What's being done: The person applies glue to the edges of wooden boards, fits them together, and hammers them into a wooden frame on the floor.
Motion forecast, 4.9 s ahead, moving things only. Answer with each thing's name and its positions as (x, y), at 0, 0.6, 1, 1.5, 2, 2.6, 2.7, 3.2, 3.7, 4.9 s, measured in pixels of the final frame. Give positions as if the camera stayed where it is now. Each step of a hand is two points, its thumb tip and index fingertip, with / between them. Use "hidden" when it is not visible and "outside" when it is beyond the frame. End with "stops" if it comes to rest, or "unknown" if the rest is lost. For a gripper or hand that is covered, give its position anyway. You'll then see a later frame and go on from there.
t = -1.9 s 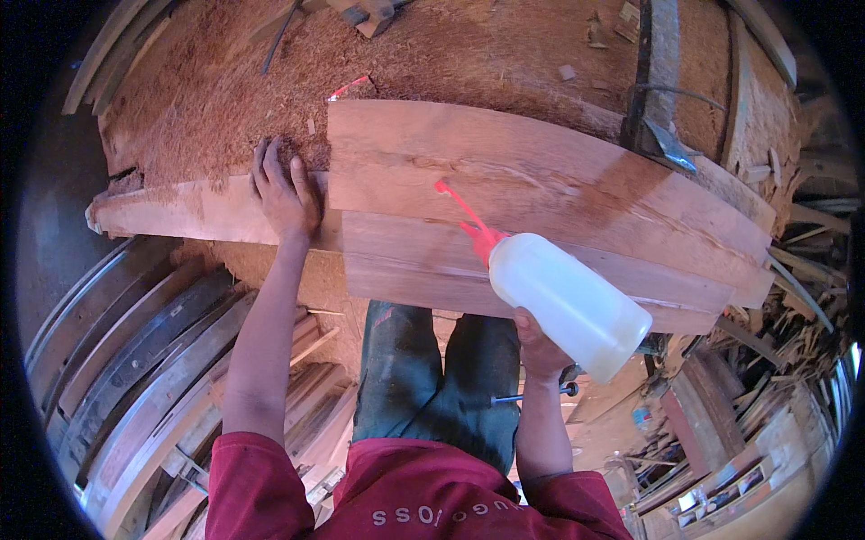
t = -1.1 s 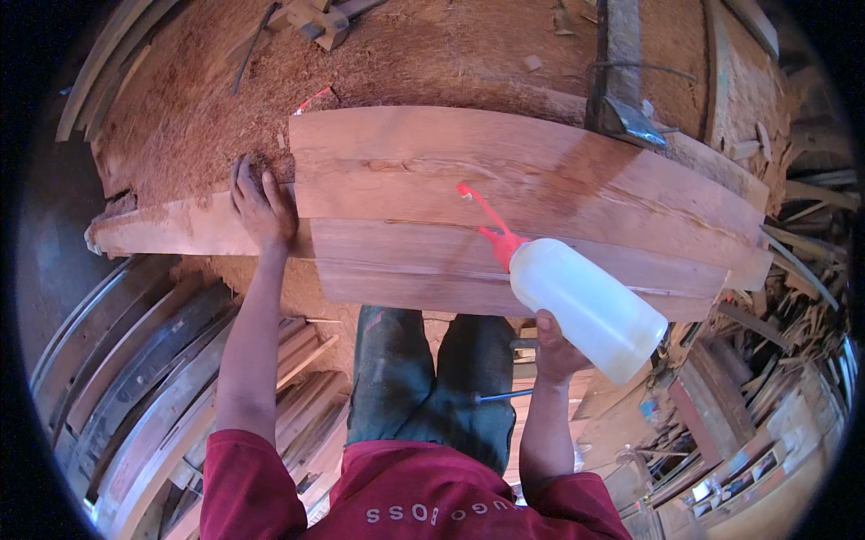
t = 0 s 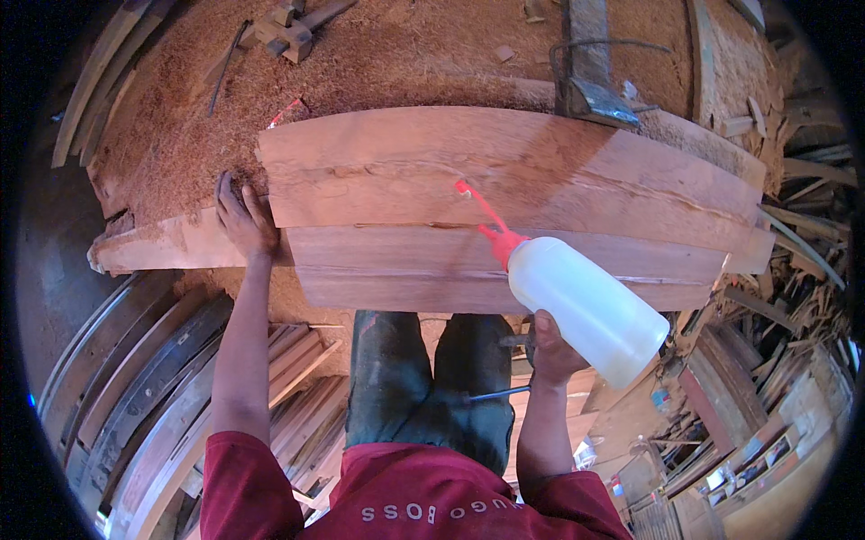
white glue bottle with red nozzle: (578, 304) (604, 309) (619, 312) (638, 316) (655, 317) (650, 319) (645, 319) (670, 324) stops
right hand: (524, 306)/(580, 291) (549, 312)/(616, 296) (568, 313)/(632, 302) (597, 317)/(657, 308) (620, 315)/(673, 310) (596, 314)/(655, 307) (592, 313)/(652, 306) (638, 320)/(685, 317) (640, 315)/(688, 319) (635, 318)/(681, 311)

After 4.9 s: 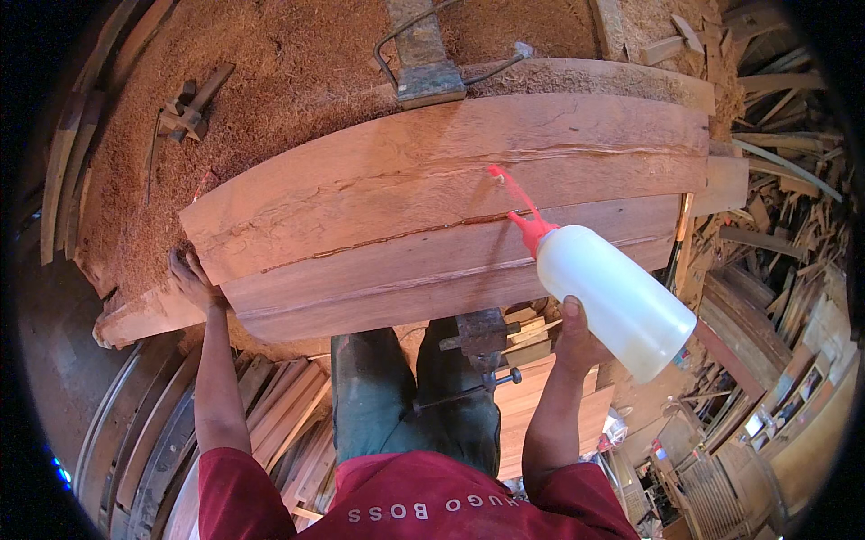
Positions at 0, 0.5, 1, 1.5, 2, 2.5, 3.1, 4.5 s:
white glue bottle with red nozzle: (610, 296) (637, 292) (653, 291) (669, 288) (683, 285) (695, 283) (706, 279) (728, 244)
right hand: (558, 300)/(627, 278) (597, 287)/(661, 284) (618, 280)/(675, 286) (641, 275)/(696, 290) (662, 271)/(704, 288) (678, 270)/(714, 287) (693, 267)/(716, 280) (746, 258)/(734, 231)

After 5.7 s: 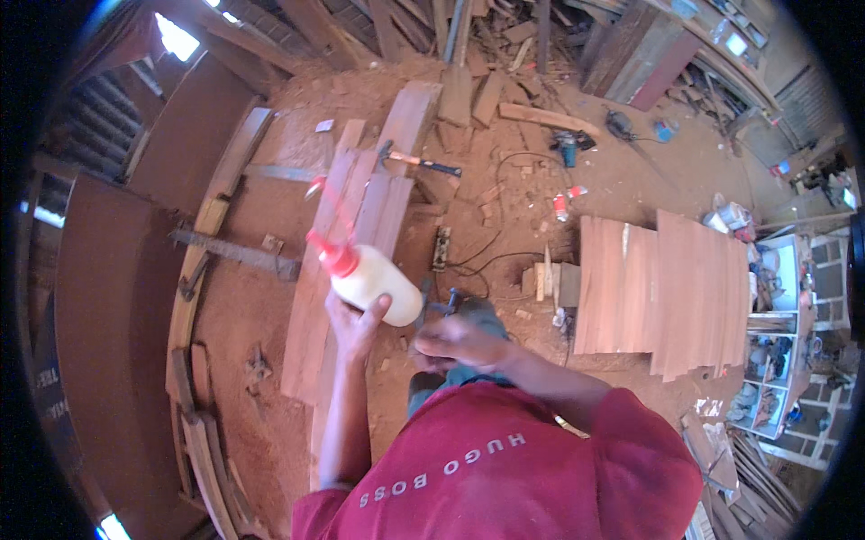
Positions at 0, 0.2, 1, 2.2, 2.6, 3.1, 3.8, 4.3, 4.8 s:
white glue bottle with red nozzle: (373, 282) (433, 306) (602, 164) (630, 46) (657, 39) (664, 9) outside stops
left hand: (388, 299)/(368, 271) (435, 322)/(426, 280) (592, 193)/(581, 183) (622, 60)/(620, 72) (648, 53)/(640, 46) (653, 12)/(643, 5) outside (640, 5)/outside (640, 153)/(637, 166)
right hand: (421, 330)/(417, 346) (493, 253)/(487, 237) (620, 125)/(613, 117) (653, 55)/(653, 50) (670, 80)/(668, 84) (695, 155)/(694, 163) (697, 157)/(697, 162) (697, 139)/(698, 142) (672, 116)/(672, 116)

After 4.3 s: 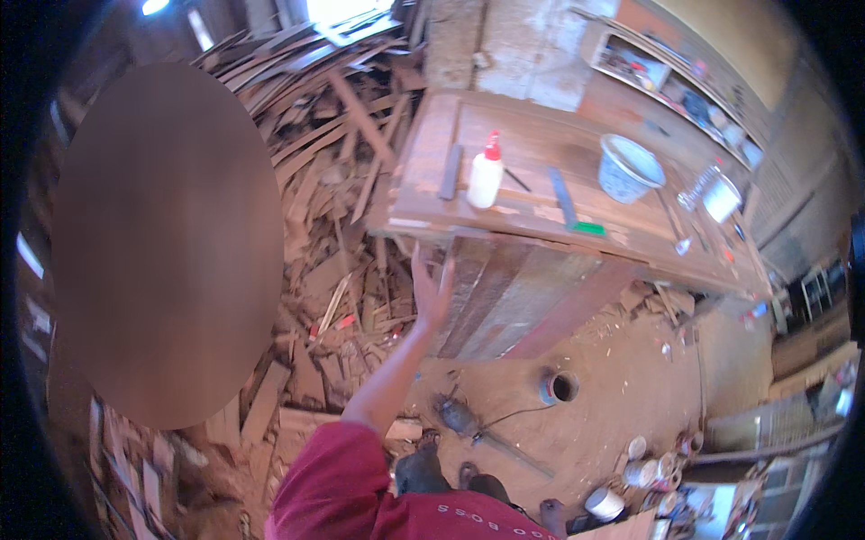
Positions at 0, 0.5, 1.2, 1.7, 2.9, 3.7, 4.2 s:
left hand: (446, 269)/(409, 249) outside outside outside unknown
right hand: (536, 506)/(539, 504) (528, 429)/(528, 428) (344, 492)/(342, 486) outside unknown

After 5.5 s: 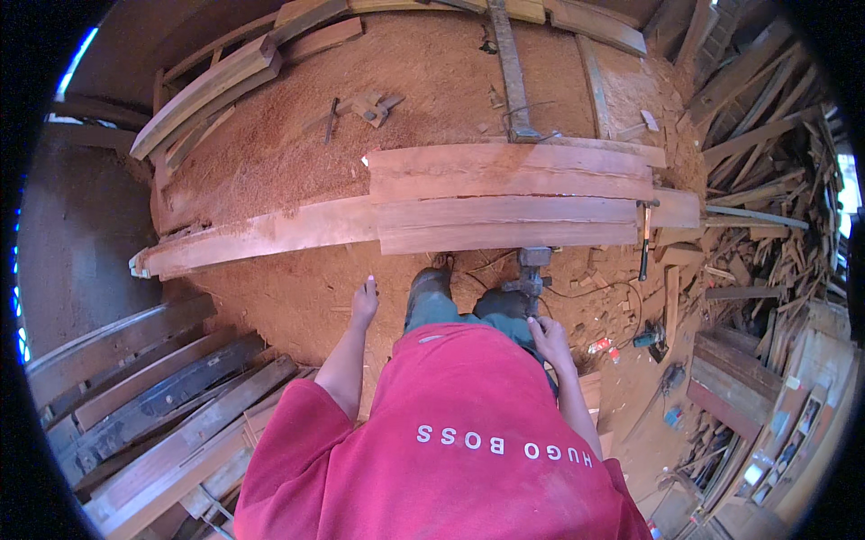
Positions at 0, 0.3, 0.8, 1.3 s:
left hand: (370, 277)/(374, 288) (369, 274)/(375, 282) (369, 277)/(373, 285) (380, 263)/(382, 270)

